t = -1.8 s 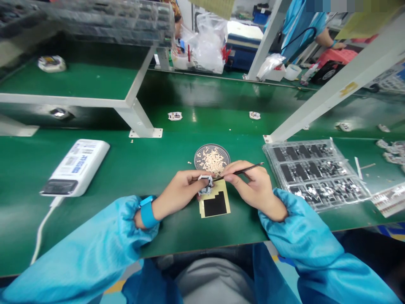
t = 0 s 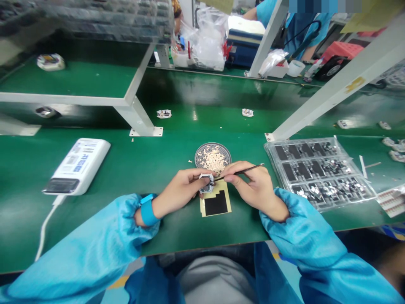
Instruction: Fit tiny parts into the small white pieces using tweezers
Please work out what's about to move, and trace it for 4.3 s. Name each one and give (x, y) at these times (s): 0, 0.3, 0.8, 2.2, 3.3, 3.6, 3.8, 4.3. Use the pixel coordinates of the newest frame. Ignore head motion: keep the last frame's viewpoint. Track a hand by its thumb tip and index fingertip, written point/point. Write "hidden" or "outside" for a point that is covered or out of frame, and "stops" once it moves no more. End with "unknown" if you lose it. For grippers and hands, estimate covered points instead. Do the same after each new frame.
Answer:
black tweezers: (239, 171) (240, 173) (240, 183) (242, 183) (239, 185) (240, 185) (241, 182) (238, 181)
right hand: (226, 177)/(225, 176) (226, 179)/(226, 178) (222, 186)/(220, 184) stops

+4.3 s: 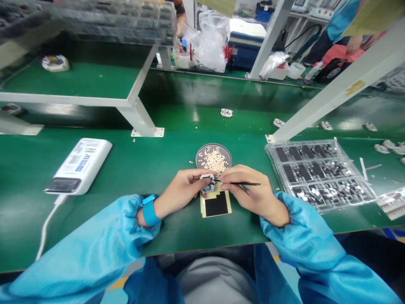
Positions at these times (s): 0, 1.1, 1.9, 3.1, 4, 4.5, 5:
black tweezers: (239, 182) (239, 178) (227, 173) (247, 160) (251, 160) (238, 176) (236, 174)
small white plastic housing: (208, 182) (208, 183) (215, 191) (192, 127) (165, 110) stops
small white plastic housing: (227, 112) (227, 112) (227, 112) (227, 112) (204, 117) (187, 175) (181, 176)
left hand: (212, 179)/(217, 175) (213, 179)/(217, 174) (214, 181)/(216, 173) (187, 125)/(181, 119) (205, 123)/(200, 115) (183, 181)/(192, 162) unknown
right hand: (223, 186)/(221, 186) (226, 183)/(225, 180) (221, 176)/(221, 178) (239, 155)/(238, 165) (236, 165)/(234, 165) (223, 186)/(224, 184) (223, 184)/(225, 182)

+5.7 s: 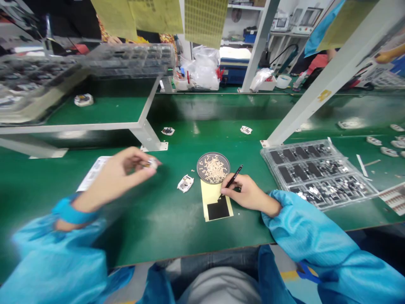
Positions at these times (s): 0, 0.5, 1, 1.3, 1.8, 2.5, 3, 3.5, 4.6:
black tweezers: (231, 181) (243, 175) (247, 182) (243, 184) (242, 184) (241, 183) (238, 182) (239, 182) (286, 198)
small white plastic housing: (153, 163) (209, 181) (212, 195) (213, 196) (214, 196) (213, 193) (213, 194) (213, 194) (217, 196)
left hand: (157, 167)/(149, 162) (216, 186)/(211, 174) (220, 195)/(214, 189) (219, 193)/(215, 189) (219, 193)/(216, 189) (217, 188)/(217, 185) (216, 189)/(216, 185) (216, 189)/(216, 184) (221, 197)/(221, 184)
right hand: (220, 192)/(223, 189) (232, 183)/(234, 182) (233, 189)/(233, 187) (228, 191)/(228, 189) (227, 192)/(226, 190) (224, 195)/(225, 191) (222, 192)/(224, 189) (223, 193)/(225, 189) (302, 177)/(288, 189)

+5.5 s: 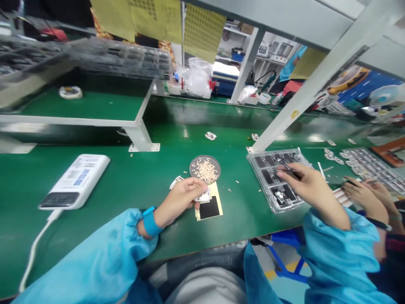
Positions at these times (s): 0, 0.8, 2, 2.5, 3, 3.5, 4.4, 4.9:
black tweezers: (291, 171) (218, 171) (216, 171) (217, 173) (214, 172) (214, 168) (214, 173) (232, 156)
small white plastic housing: (203, 195) (199, 175) (201, 177) (204, 175) (204, 174) (203, 172) (205, 173) (188, 152)
small white plastic housing: (210, 135) (210, 135) (210, 135) (210, 135) (210, 135) (210, 135) (210, 135) (188, 134)
left hand: (210, 186)/(206, 190) (205, 187)/(201, 171) (201, 185)/(202, 173) (206, 183)/(203, 172) (202, 181)/(204, 175) (201, 178)/(203, 173) (198, 171)/(199, 170) (192, 138)/(183, 134)
right hand: (277, 175)/(276, 171) (207, 181)/(209, 178) (205, 178)/(206, 183) (203, 180)/(207, 176) (200, 176)/(203, 178) (201, 173)/(203, 173) (210, 174)/(208, 172) (226, 160)/(227, 170)

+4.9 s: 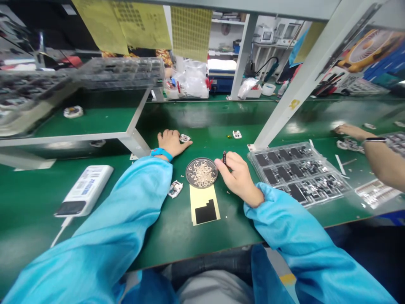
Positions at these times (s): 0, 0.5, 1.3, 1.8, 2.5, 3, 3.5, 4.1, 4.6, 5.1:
black tweezers: (225, 159) (215, 182) (220, 176) (219, 180) (217, 183) (219, 181) (220, 181) (319, 159) (313, 156) (210, 171)
small white plastic housing: (168, 158) (145, 139) stops
small white plastic housing: (184, 138) (176, 180) (177, 188) (179, 191) (180, 191) (178, 188) (178, 189) (194, 196) (180, 195) (172, 181)
left hand: (189, 141)/(180, 138) (195, 196)/(191, 176) (202, 199)/(196, 190) (201, 192)/(197, 191) (202, 193)/(198, 192) (198, 188)/(198, 186) (194, 184)/(194, 184) (201, 190)/(197, 185) (193, 182)/(196, 183) (191, 186)/(194, 174)
right hand: (217, 163)/(220, 173) (206, 189)/(210, 189) (213, 181)/(215, 181) (208, 187)/(207, 186) (206, 191)/(204, 189) (207, 191)/(207, 186) (208, 189)/(208, 187) (309, 160)/(318, 164) (306, 162)/(310, 158) (198, 182)/(199, 178)

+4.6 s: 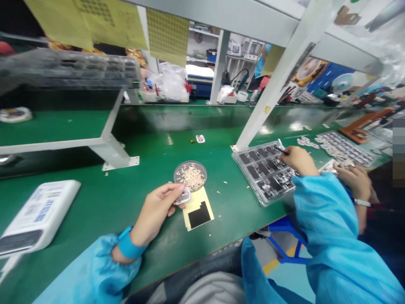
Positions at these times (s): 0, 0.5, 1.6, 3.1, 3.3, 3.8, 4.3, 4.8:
black tweezers: (283, 152) (201, 172) (201, 176) (197, 177) (198, 178) (200, 177) (203, 178) (200, 185)
small white plastic housing: (182, 196) (181, 187) (184, 187) (185, 184) (184, 185) (186, 186) (186, 189) (186, 190)
left hand: (184, 186)/(186, 187) (183, 190)/(184, 178) (187, 193)/(186, 177) (189, 187)/(190, 181) (189, 188)/(189, 181) (188, 190)/(189, 182) stops
right hand: (278, 157)/(281, 154) (191, 185)/(191, 181) (189, 184)/(195, 190) (183, 185)/(191, 188) (188, 183)/(191, 188) (192, 182)/(190, 182) (193, 185)/(192, 182) (192, 189)/(187, 186)

